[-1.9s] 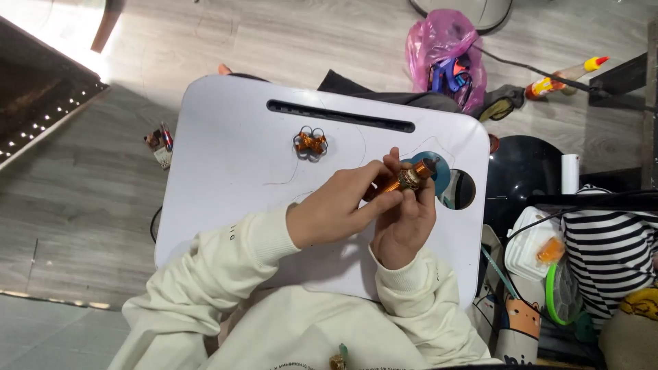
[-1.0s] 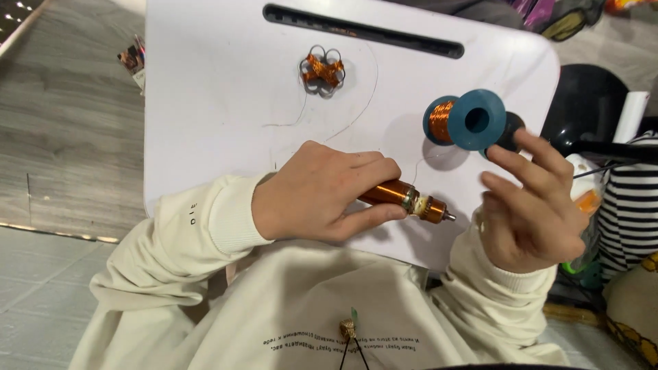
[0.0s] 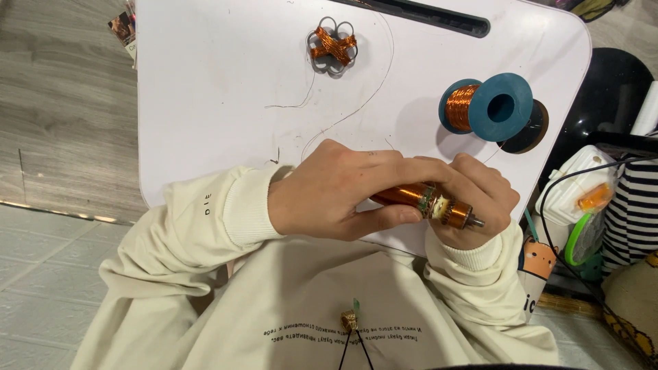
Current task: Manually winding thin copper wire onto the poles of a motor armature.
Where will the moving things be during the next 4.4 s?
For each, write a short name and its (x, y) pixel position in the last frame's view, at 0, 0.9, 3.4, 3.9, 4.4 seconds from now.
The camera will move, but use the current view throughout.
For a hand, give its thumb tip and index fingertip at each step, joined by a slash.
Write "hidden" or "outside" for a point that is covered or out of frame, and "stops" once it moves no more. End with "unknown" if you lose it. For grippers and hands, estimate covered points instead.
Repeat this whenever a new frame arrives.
copper-wound motor armature: (413, 198) (360, 112) (150, 109) (108, 111) (52, 75)
thin copper wire strand: (355, 113) (424, 151) hidden (349, 118) (341, 124)
left hand: (415, 212)/(449, 176) (367, 120)/(376, 105) (166, 118)/(170, 96) (112, 117)/(119, 117) (74, 88)/(60, 43)
right hand: (426, 190)/(430, 173) (459, 186)/(456, 181) unknown

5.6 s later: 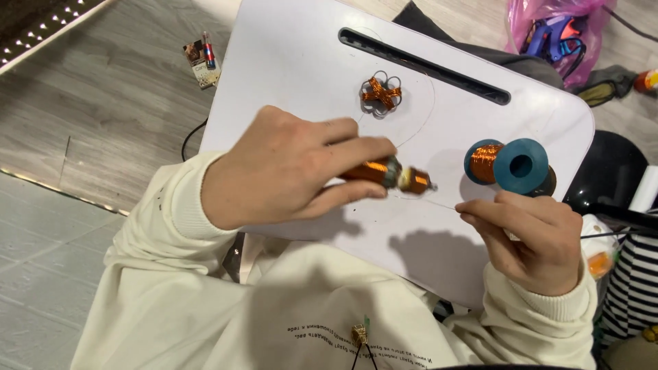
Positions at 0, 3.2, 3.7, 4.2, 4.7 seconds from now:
copper-wound motor armature: (374, 171) (333, 151) (378, 158) (444, 196) (442, 193)
thin copper wire strand: (440, 205) (402, 139) (404, 185) (493, 257) (464, 246)
left hand: (382, 189)/(387, 147) (344, 169)/(336, 125) (393, 180)/(374, 130) (458, 217)/(443, 162) (436, 210)/(441, 152)
right hand: (467, 211)/(463, 210) (575, 234)/(593, 162) (426, 191)/(424, 185) (491, 200)/(522, 178) (489, 178)/(503, 167)

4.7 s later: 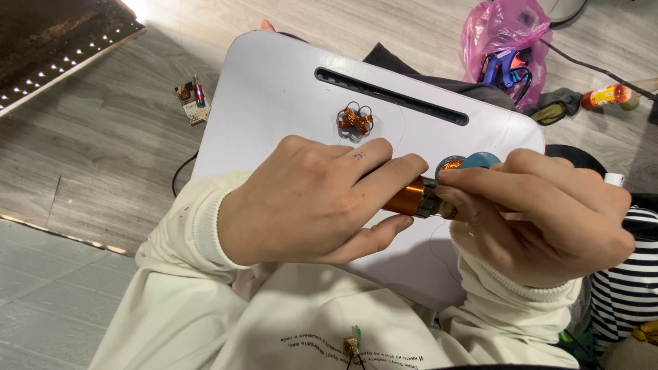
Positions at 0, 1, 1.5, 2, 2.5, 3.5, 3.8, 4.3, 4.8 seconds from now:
copper-wound motor armature: (411, 196) (390, 186) (386, 180) (386, 187) (391, 197) (405, 188) (410, 185) (410, 190) (412, 190)
thin copper wire strand: (433, 238) (400, 244) (392, 230) (389, 233) (395, 234) (400, 247) (396, 250) stops
left hand: (408, 211)/(407, 162) (396, 202)/(380, 171) (387, 193)/(365, 172) (388, 209)/(371, 180) (391, 212)/(376, 182) (401, 197)/(396, 168) (397, 187)/(396, 164) (409, 199)/(399, 165) (405, 196)/(398, 167)
right hand: (447, 181)/(456, 171) (410, 205)/(403, 178) (405, 189)/(407, 190) (411, 187)/(410, 189) (414, 193)/(421, 187) (431, 177)/(432, 180) (431, 171)/(437, 180) (424, 180)/(436, 184) (426, 180)/(440, 181)

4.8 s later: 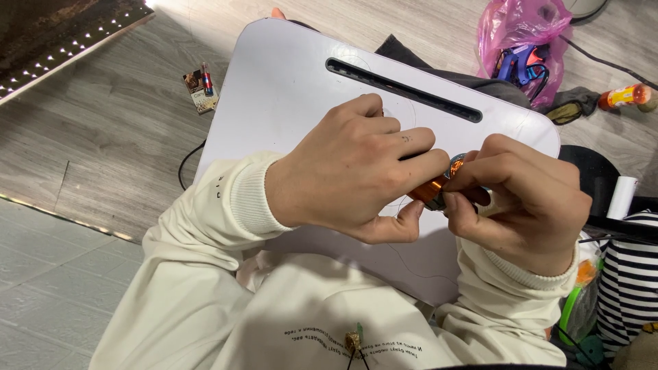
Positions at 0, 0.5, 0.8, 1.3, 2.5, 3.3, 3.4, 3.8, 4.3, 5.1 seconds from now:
copper-wound motor armature: (428, 191) (428, 193) (429, 196) (430, 196) (452, 201) (445, 121) (442, 123) (443, 164) (443, 139) (456, 127)
thin copper wire strand: (409, 257) (407, 257) (407, 258) (407, 258) (402, 240) (412, 203) (413, 205) (409, 215) (401, 210) (409, 210)
left hand: (420, 197)/(413, 167) (416, 196)/(419, 168) (417, 196)/(426, 168) (424, 197)/(421, 171) (452, 216)/(492, 169) (445, 148)/(470, 94) (447, 147)/(470, 99) (446, 187)/(461, 127) (452, 170)/(474, 106) (485, 113)/(483, 65)
right hand: (442, 181)/(456, 183) (447, 172)/(458, 180) (443, 175)/(457, 184) (439, 182)/(457, 187) (496, 172)/(490, 166) (484, 155)/(480, 159) (482, 152)/(481, 160) (478, 174)/(487, 169) (472, 159)/(490, 157) (479, 147)/(492, 131)

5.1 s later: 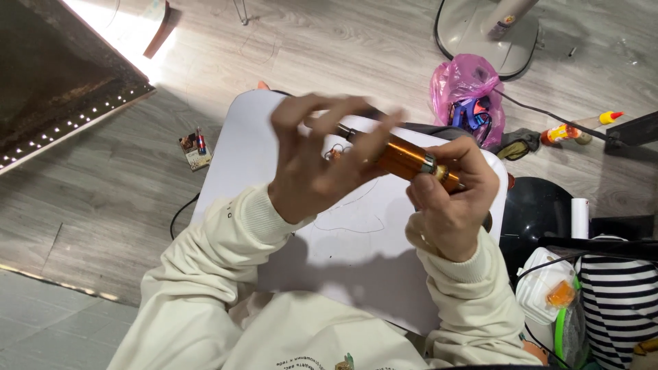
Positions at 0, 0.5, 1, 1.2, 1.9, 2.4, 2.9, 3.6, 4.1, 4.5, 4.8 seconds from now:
copper-wound motor armature: (399, 157) (409, 142) (379, 130) (377, 132) (382, 131) (378, 133) (373, 126) (379, 129) (381, 135) (376, 136) (376, 132)
thin copper wire strand: (376, 228) (385, 225) (379, 225) (401, 172) (411, 161) (415, 163) (417, 164) (387, 161) (399, 159) stops
left hand: (415, 145)/(399, 112) (407, 164)/(413, 121) (377, 138)/(386, 78) (379, 143)/(389, 93) (372, 161)/(394, 91) (385, 163)/(387, 87) (371, 155)/(379, 79) (377, 155)/(375, 79) (373, 168)/(393, 88) (366, 165)/(381, 98) (367, 163)/(379, 91)
right hand: (422, 172)/(429, 159) (422, 166)/(438, 159) (416, 167)/(417, 148) (412, 170)/(417, 164) (435, 154)/(445, 161) (444, 159)/(451, 161) (451, 165)/(455, 165) (401, 167)/(399, 157) (417, 154)/(418, 154) (412, 157)/(413, 157) (418, 154)/(419, 154)

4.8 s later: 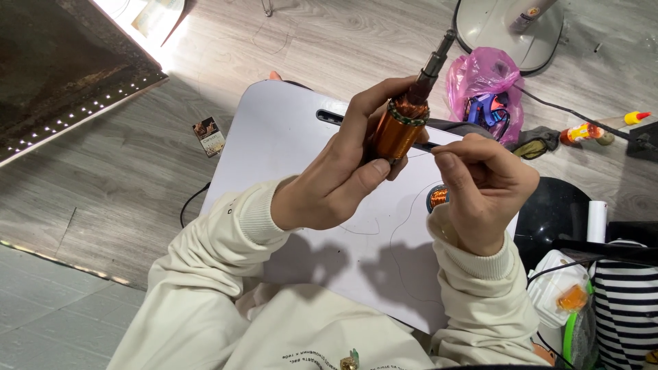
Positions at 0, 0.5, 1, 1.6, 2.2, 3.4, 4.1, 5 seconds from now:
copper-wound motor armature: (400, 127) (399, 126) (392, 126) (405, 132) (415, 147) (424, 139) (422, 148) (430, 141)
thin copper wire strand: (421, 155) (421, 155) (419, 152) (407, 164) (370, 246) (370, 231) (372, 238) (374, 242)
left hand: (389, 160)/(406, 84) (388, 155)/(406, 81) (388, 157)/(402, 80) (404, 164)/(414, 91) (403, 170)/(426, 106) (403, 158)/(431, 95) (403, 174)/(434, 113) (410, 158)/(433, 107)
right hand: (441, 151)/(441, 151) (446, 149)/(444, 151) (449, 142)/(447, 145) (414, 167)/(415, 168) (423, 165)/(423, 160) (418, 165)/(425, 177) (414, 176)/(424, 185) (420, 166)/(428, 180)

